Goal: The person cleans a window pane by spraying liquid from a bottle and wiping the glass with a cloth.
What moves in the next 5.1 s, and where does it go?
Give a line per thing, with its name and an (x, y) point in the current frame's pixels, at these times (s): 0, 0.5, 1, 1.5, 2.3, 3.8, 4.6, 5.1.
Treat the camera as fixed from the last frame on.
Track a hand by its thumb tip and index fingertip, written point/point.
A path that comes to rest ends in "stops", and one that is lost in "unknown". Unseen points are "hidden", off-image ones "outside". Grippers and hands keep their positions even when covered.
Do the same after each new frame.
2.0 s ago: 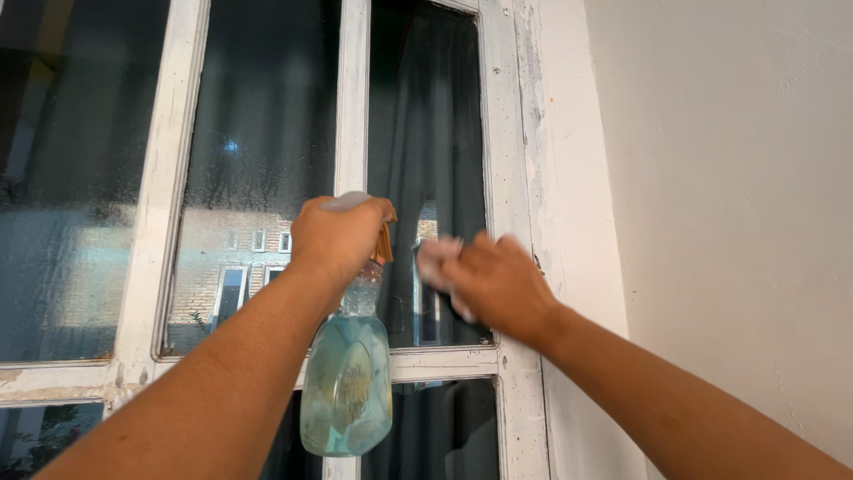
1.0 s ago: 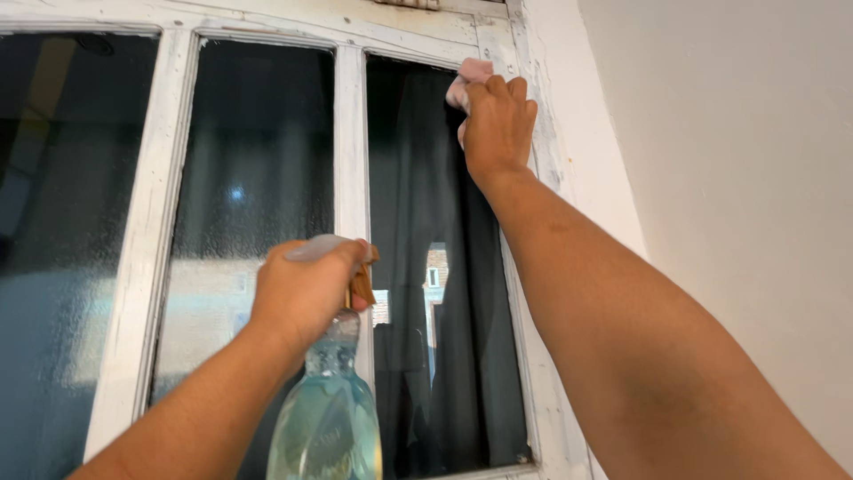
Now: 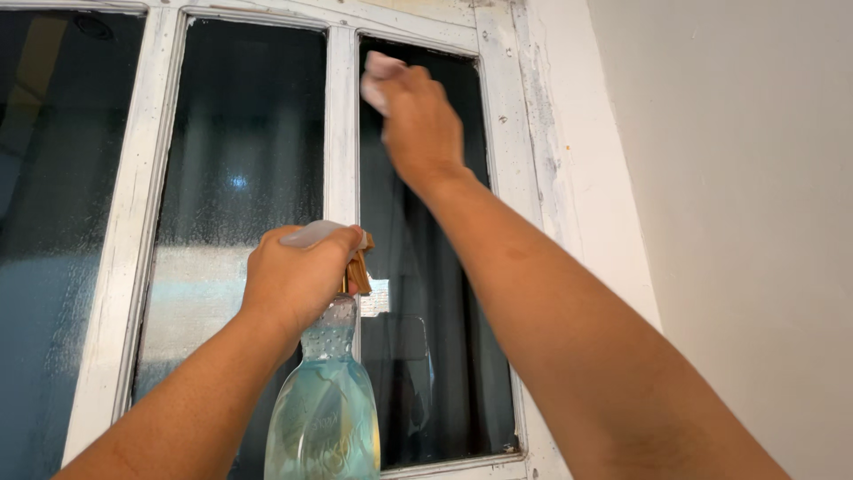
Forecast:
clear spray bottle with gold trigger: (325, 377) (341, 391) (363, 397) (282, 451) outside outside outside outside
small pink cloth: (380, 79) (382, 139) (377, 188) (472, 169) (205, 276) (143, 406) (270, 272) (209, 401)
left hand: (357, 234)/(351, 254) (367, 247)/(353, 264) (362, 245)/(366, 271) (294, 268)/(289, 296) (91, 277)/(106, 309) (91, 286)/(107, 319) (122, 291)/(125, 314) (121, 284)/(128, 305)
right hand: (400, 121)/(389, 93) (395, 173)/(389, 141) (382, 229)/(375, 193) (475, 202)/(473, 177) (250, 311)/(203, 297) (184, 411)/(132, 411) (314, 285)/(279, 275) (249, 415)/(212, 407)

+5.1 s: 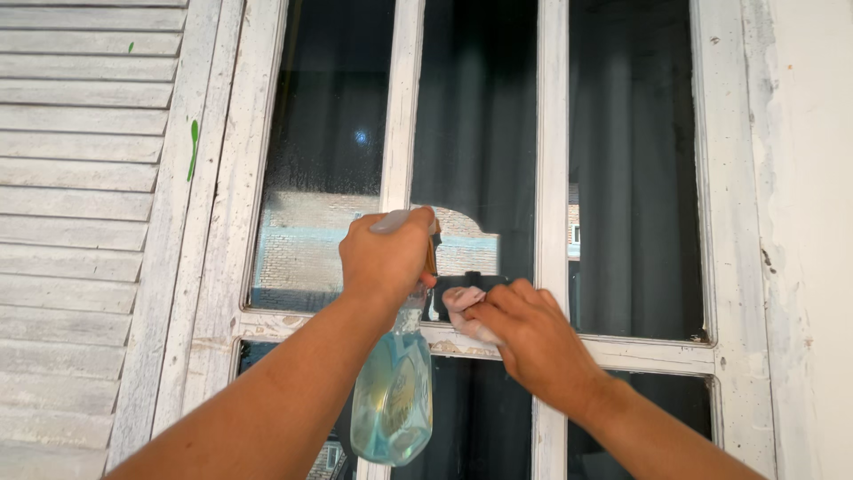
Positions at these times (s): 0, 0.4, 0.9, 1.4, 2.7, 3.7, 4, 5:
clear spray bottle with gold trigger: (395, 357) (391, 350) (386, 313) (375, 277) (391, 258) (393, 270) (404, 293) (390, 268)
small pink cloth: (465, 309) (481, 155) (427, 219) (429, 34) outside (472, 69) (451, 245) outside
left hand: (431, 215)/(421, 232) (427, 204)/(426, 233) (407, 175)/(409, 196) (394, 141)/(388, 170) (401, 144)/(400, 173) (406, 145)/(415, 174) (423, 163)/(429, 191) (410, 164)/(407, 194)
right hand: (494, 324)/(469, 314) (506, 174)/(480, 180) (446, 237)/(425, 225) (444, 67)/(434, 56) (456, 4)/(444, 3) (501, 85)/(479, 81) (487, 253)/(453, 251) outside

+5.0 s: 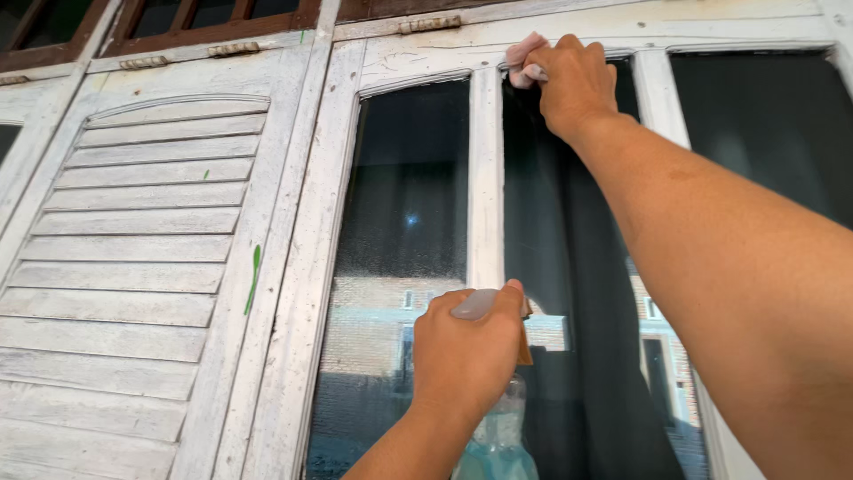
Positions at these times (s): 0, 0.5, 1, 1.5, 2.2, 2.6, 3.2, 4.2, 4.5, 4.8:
clear spray bottle with gold trigger: (496, 429) (499, 451) outside outside (531, 464) (515, 423) (523, 423) outside outside outside
small pink cloth: (525, 60) (518, 139) (541, 464) outside (631, 193) (608, 44) (514, 57) (643, 228) (677, 446) (748, 441)
left hand: (516, 283)/(507, 318) (490, 267)/(473, 298) (509, 347)/(494, 372) (558, 370)/(510, 386) (561, 258)/(522, 283) (532, 258)/(527, 300) (538, 254)/(539, 291) (624, 315)/(578, 336) (688, 339)/(626, 361) (718, 367)/(688, 426)
right hand: (545, 78)/(526, 72) (528, 167)/(512, 156) outside/(534, 467) outside (647, 206)/(633, 207) (621, 61)/(608, 50) (543, 85)/(518, 88) (684, 254)/(644, 264) outside/(683, 465) outside/(738, 456)

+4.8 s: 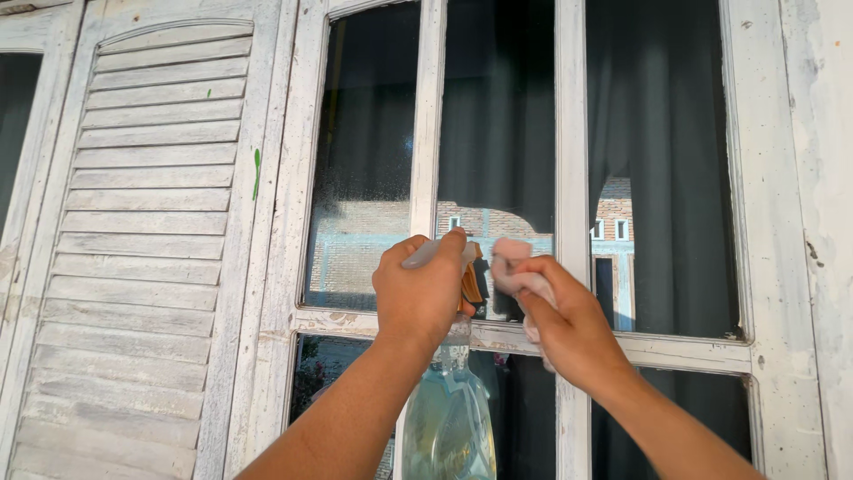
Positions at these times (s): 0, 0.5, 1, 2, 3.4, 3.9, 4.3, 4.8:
clear spray bottle with gold trigger: (448, 384) (436, 402) (357, 388) (241, 358) (254, 366) (259, 368) (243, 364) (249, 357)
small pink cloth: (516, 273) (477, 334) (396, 298) (292, 169) (280, 286) (351, 290) (347, 174) (291, 288)
left hand: (459, 228)/(459, 260) (436, 237)/(426, 278) (378, 281)/(357, 292) (250, 294)/(265, 298) (255, 301)/(263, 287) (264, 303)/(257, 303) (254, 295)/(262, 306) (255, 291)/(264, 299)
right hand: (521, 298)/(511, 281) (456, 297)/(442, 271) (374, 280)/(362, 278) (316, 194)/(295, 180) (314, 302)/(285, 289) (384, 313)/(359, 292) (380, 196)/(356, 189) (301, 306)/(291, 294)

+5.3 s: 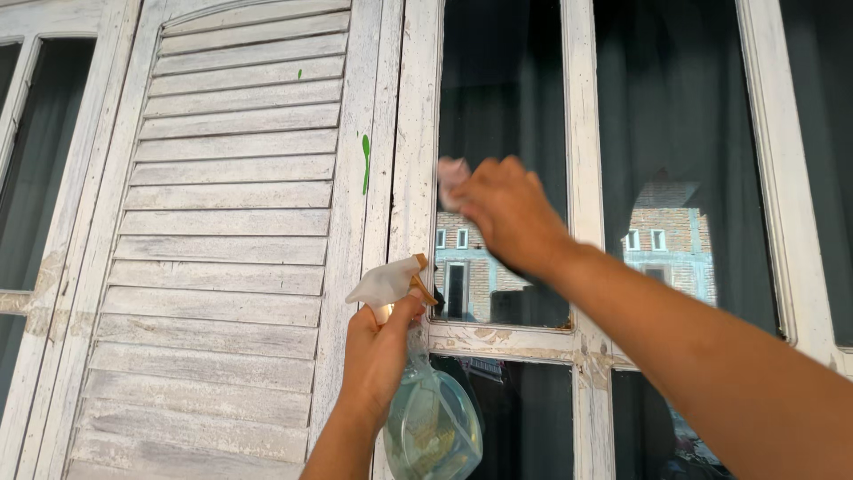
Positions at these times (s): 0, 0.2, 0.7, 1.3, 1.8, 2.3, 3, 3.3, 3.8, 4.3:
clear spray bottle with gold trigger: (426, 381) (424, 383) (426, 384) (423, 383) (411, 383) (408, 380) (386, 295) (402, 290) (402, 282) (412, 289)
small pink cloth: (453, 183) (443, 282) (450, 165) (470, 286) (495, 147) (437, 292) (430, 53) (432, 14) outside (502, 23)
left hand: (414, 293)/(424, 301) (413, 297)/(423, 304) (421, 298)/(424, 300) (417, 298)/(422, 301) (415, 301)/(420, 305) (414, 305)/(423, 313) (400, 216)/(407, 238) (421, 217)/(416, 235) (411, 212)/(409, 238) (419, 212)/(416, 227)
right hand: (465, 204)/(455, 192) (455, 310)/(443, 299) (464, 193)/(459, 188) (511, 305)/(490, 291) (504, 173)/(498, 146) (474, 314)/(439, 303) (437, 74)/(430, 71) (436, 34)/(433, 35) (526, 8)/outside (516, 45)/(513, 34)

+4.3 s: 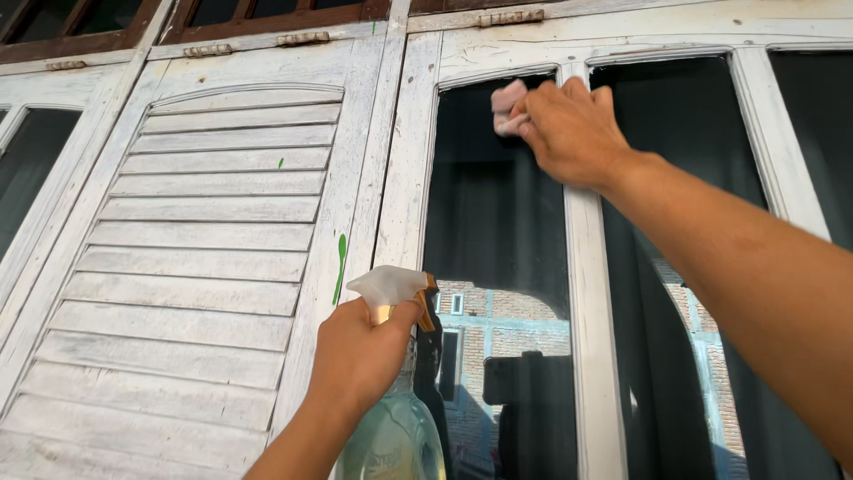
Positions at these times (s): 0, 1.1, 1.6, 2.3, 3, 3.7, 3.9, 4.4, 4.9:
clear spray bottle with gold trigger: (392, 405) outside (390, 423) (366, 437) outside (391, 425) (393, 409) (406, 378) (394, 386)
small pink cloth: (509, 108) (476, 374) (490, 98) (438, 123) (414, 423) (416, 198) (423, 129) (439, 78) (496, 78)
left hand: (409, 304)/(403, 322) (454, 357)/(422, 368) (404, 320)/(399, 343) (391, 326)/(397, 352) (392, 368)/(397, 382) (412, 303)/(411, 313) (413, 296)/(415, 320) (413, 297)/(419, 307) (407, 299)/(421, 306)
right hand: (524, 130)/(520, 119) (526, 384)/(479, 382) (516, 122)/(492, 109) (443, 144)/(435, 138) (436, 441)/(414, 432) (432, 219)/(412, 203) (435, 146)/(433, 140) (464, 94)/(452, 86) (515, 89)/(510, 83)

